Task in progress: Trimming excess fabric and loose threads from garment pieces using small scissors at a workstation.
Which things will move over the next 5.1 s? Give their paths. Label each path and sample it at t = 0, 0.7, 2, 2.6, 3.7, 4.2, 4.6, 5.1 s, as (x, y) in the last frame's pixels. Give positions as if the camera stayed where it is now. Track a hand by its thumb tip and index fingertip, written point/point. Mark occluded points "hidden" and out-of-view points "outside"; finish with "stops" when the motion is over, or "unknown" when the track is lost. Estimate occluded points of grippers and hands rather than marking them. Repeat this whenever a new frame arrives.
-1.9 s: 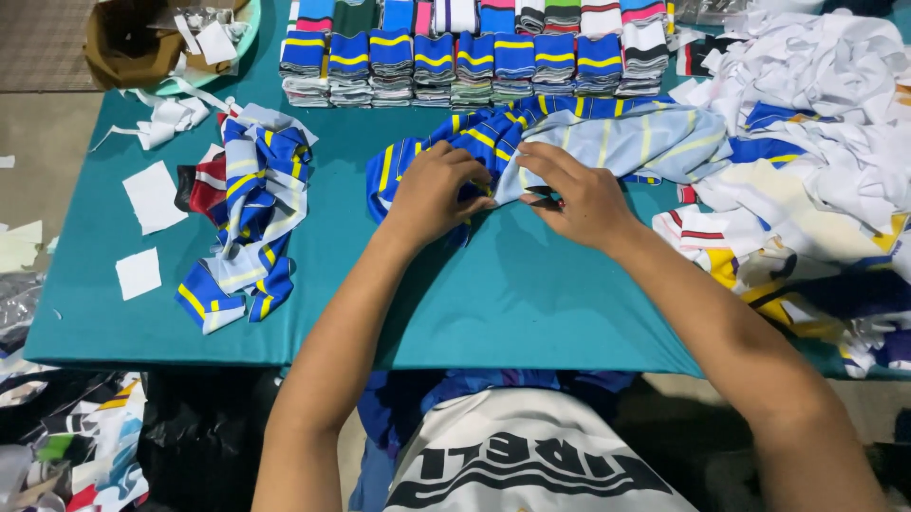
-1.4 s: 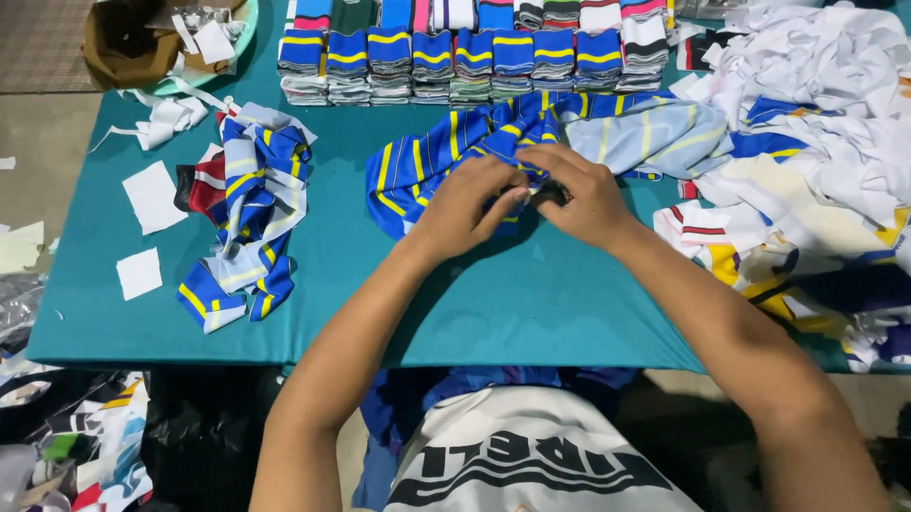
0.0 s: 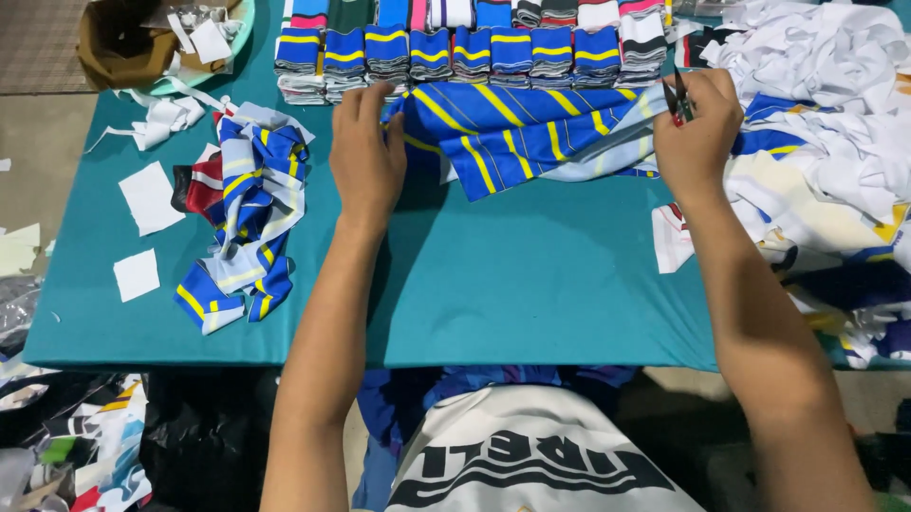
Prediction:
blue fabric with yellow stripes: (524, 134) (522, 133) (531, 135) (528, 132) (524, 128) (525, 124) (506, 130) (552, 96)
small red-handled scissors: (678, 101) (570, 166) (599, 119) (619, 119) (595, 128) (562, 145) (584, 130) (736, 106)
left hand: (395, 114)/(392, 90) (460, 150)/(448, 168) (500, 121)/(489, 148) (495, 138)/(469, 76) (461, 119)/(472, 96) (374, 85)/(374, 73) (289, 87)/(289, 76) (441, 111)/(460, 111)
right hand: (677, 109)/(664, 81) (564, 170)/(560, 154) (576, 126)/(568, 123) (580, 115)/(585, 115) (563, 126)/(569, 112) (550, 158)/(566, 133) (550, 147)/(562, 144) (699, 92)/(738, 83)

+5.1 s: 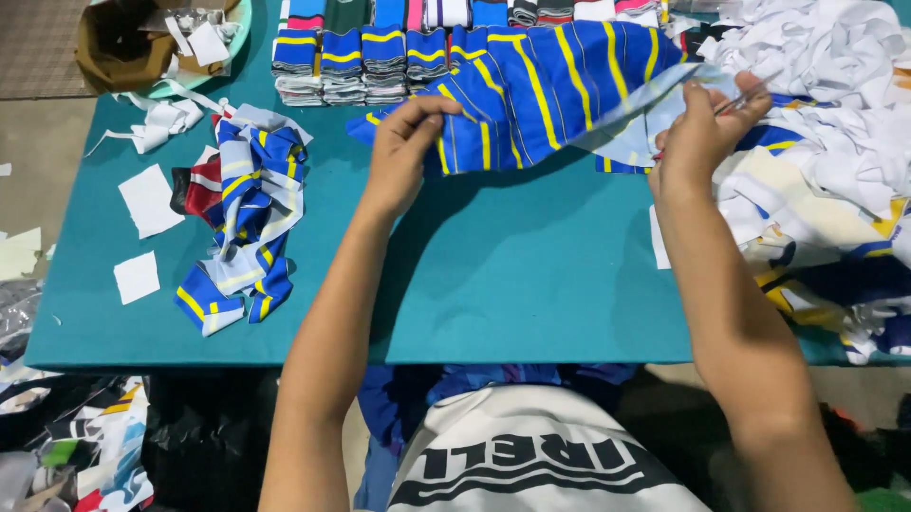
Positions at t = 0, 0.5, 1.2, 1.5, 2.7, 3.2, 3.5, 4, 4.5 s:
small red-handled scissors: (732, 104) (608, 112) (588, 133) (533, 170) (525, 172) (526, 183) stops
left hand: (438, 113)/(456, 112) (487, 153)/(503, 139) (483, 157)/(492, 126) (480, 143)/(463, 97) (489, 151)/(480, 111) (483, 149)/(484, 112) (492, 151)/(487, 105) (481, 145)/(481, 105) (494, 148)/(485, 111)
right hand: (694, 90)/(733, 82) (596, 120)/(607, 123) (574, 134)/(589, 117) (517, 180)/(504, 169) (529, 138)/(501, 187) (523, 167)/(508, 164) (521, 172)/(506, 180) stops

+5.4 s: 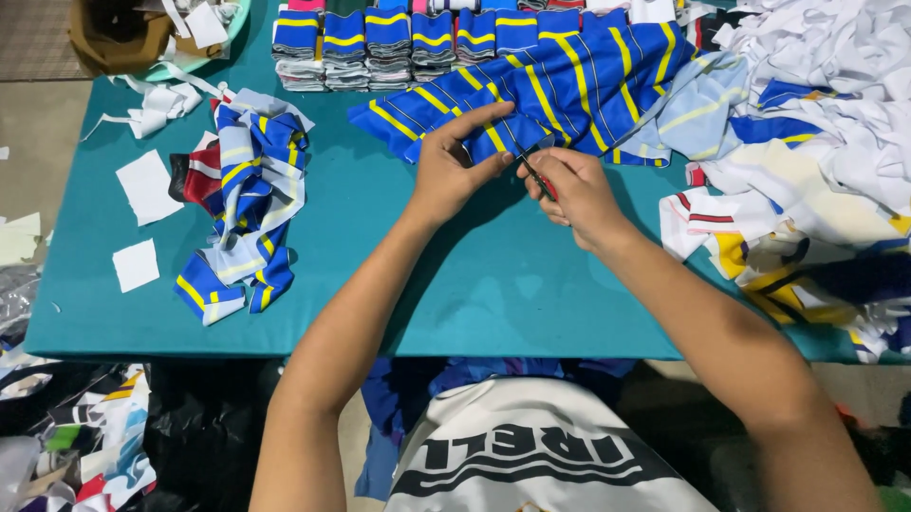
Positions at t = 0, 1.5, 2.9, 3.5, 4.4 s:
left hand: (511, 154)/(508, 103) (516, 160)/(511, 101) (527, 175)/(521, 104) (532, 182)/(526, 103) (538, 191)/(533, 100)
right hand: (534, 161)/(518, 171) (536, 158)/(523, 167) (536, 151)/(536, 182) (536, 146)/(538, 186) (538, 151)/(545, 180)

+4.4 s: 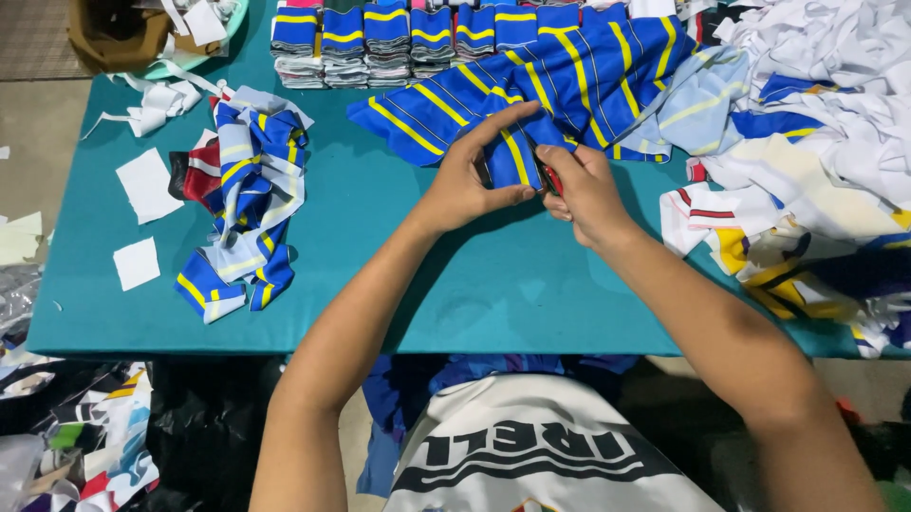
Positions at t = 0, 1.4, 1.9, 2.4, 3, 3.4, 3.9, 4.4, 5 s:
blue fabric with yellow stripes: (547, 91) (544, 92) (545, 90) (545, 92) (539, 91) (538, 96) (541, 103) (532, 103) (521, 107)
small red-handled scissors: (549, 172) (555, 175) (555, 174) (555, 175) (571, 145) (589, 134) (550, 157) (664, 90) (647, 98)
left hand: (537, 188)/(532, 97) (541, 204)/(543, 102) (542, 210)/(545, 102) (540, 202)/(538, 98) (502, 147)/(499, 73) (501, 128)/(515, 131) (496, 127)/(498, 94) (406, 90)/(408, 80) (393, 73)/(392, 39)
right hand: (537, 147)/(545, 176) (540, 146)/(542, 179) (541, 143)/(544, 175) (539, 143)/(541, 181) (526, 164)/(538, 112) (552, 133)/(552, 129) (510, 170)/(522, 136) (636, 76)/(640, 65) (610, 97)/(610, 92)

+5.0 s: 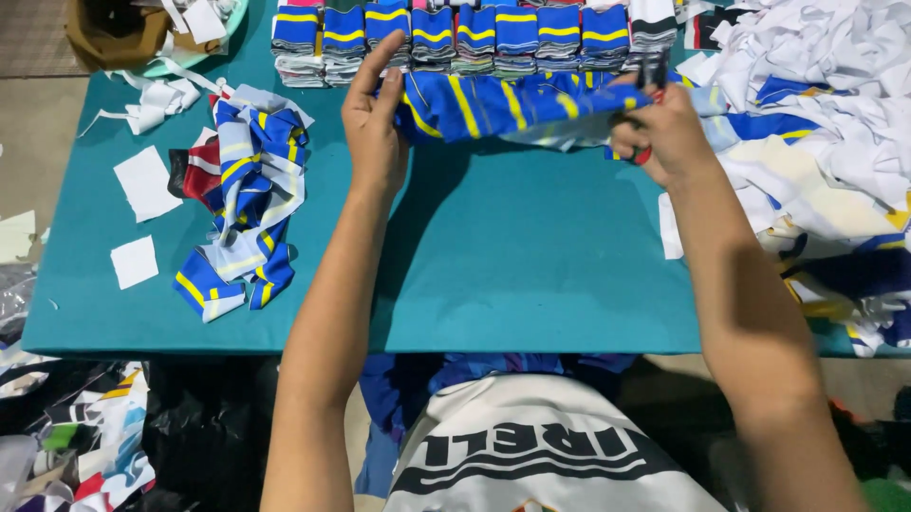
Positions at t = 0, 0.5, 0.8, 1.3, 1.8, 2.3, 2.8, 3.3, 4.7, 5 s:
blue fabric with yellow stripes: (524, 108) (537, 111) (536, 112) (537, 109) (541, 110) (534, 106) (545, 108) (540, 109) stops
small red-handled scissors: (649, 100) (629, 96) (570, 136) (575, 131) (549, 138) (557, 140) (565, 155) (567, 153) (560, 144) (560, 145)
left hand: (395, 72)/(395, 38) (496, 131)/(493, 94) (488, 131)/(492, 99) (496, 141)/(496, 97) (511, 131)/(517, 100) (496, 128)/(491, 81) (531, 183)/(531, 84) (512, 143)/(531, 109) (513, 129)/(510, 91) (522, 138)/(533, 130)
right hand: (612, 98)/(612, 94) (590, 102)/(603, 88) (564, 143)/(568, 140) (557, 132)/(562, 114) (538, 143)/(533, 153) (539, 134)/(533, 150) (527, 164)/(532, 147) (535, 153)/(542, 161) (529, 150)/(557, 164) (529, 151)/(550, 164)

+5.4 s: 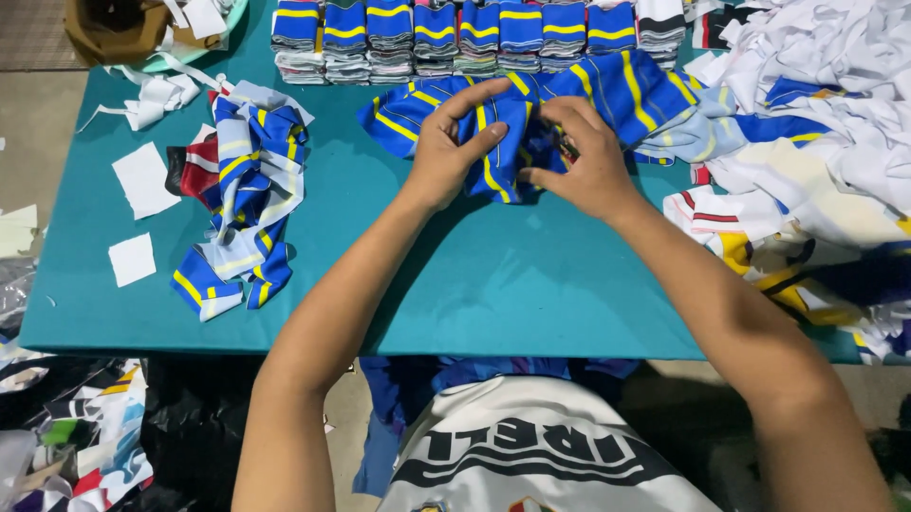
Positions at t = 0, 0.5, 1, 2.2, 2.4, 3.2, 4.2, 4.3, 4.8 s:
blue fabric with yellow stripes: (530, 114) (527, 110) (533, 115) (544, 108) stops
small red-handled scissors: (565, 145) (596, 118) (628, 110) (539, 150) (543, 156) (541, 169) stops
left hand: (505, 126)/(504, 84) (454, 87)/(450, 54) (491, 119)/(491, 82) (504, 141)/(500, 100) (499, 132)/(495, 85) (513, 143)/(502, 79) (522, 148)/(506, 82) stops
right hand: (515, 174)/(537, 113) (575, 113)/(574, 94) (611, 96)/(604, 86) (545, 139)/(519, 148) (548, 138)/(517, 156) (540, 145)/(531, 167) stops

